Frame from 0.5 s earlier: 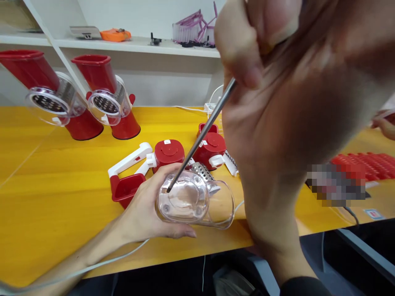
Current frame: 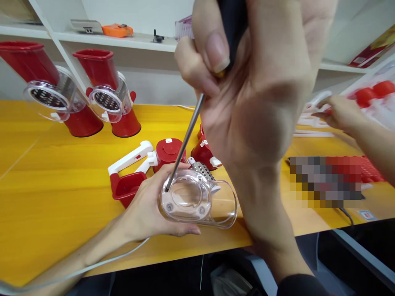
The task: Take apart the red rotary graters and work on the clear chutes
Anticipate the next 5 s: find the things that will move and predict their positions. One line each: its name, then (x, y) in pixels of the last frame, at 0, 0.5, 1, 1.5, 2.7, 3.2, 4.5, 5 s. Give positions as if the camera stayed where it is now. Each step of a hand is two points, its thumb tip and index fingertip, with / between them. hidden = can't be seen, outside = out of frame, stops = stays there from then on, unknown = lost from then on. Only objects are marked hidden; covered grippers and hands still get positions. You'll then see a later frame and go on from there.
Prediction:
black and yellow screwdriver: hidden (222, 68) (220, 73) (273, 102) (301, 114) (321, 102) (311, 108) (308, 107)
clear plastic grater chute: (197, 198) (197, 199) (195, 192) (199, 194) (202, 198) (203, 198) (207, 199) (207, 199)
left hand: (200, 235)/(187, 169) (197, 230)/(188, 168) (195, 211)/(189, 167) (205, 218)/(188, 169) (203, 216)/(191, 170) (204, 215)/(196, 171) (203, 219)/(195, 171) (206, 224)/(198, 171)

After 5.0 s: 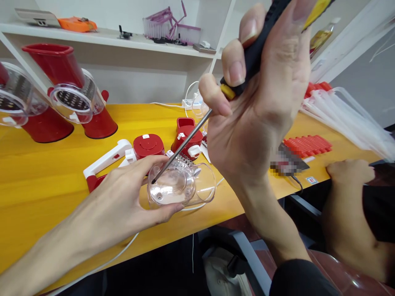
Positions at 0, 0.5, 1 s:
clear plastic grater chute: (180, 183) (177, 180) (173, 178)

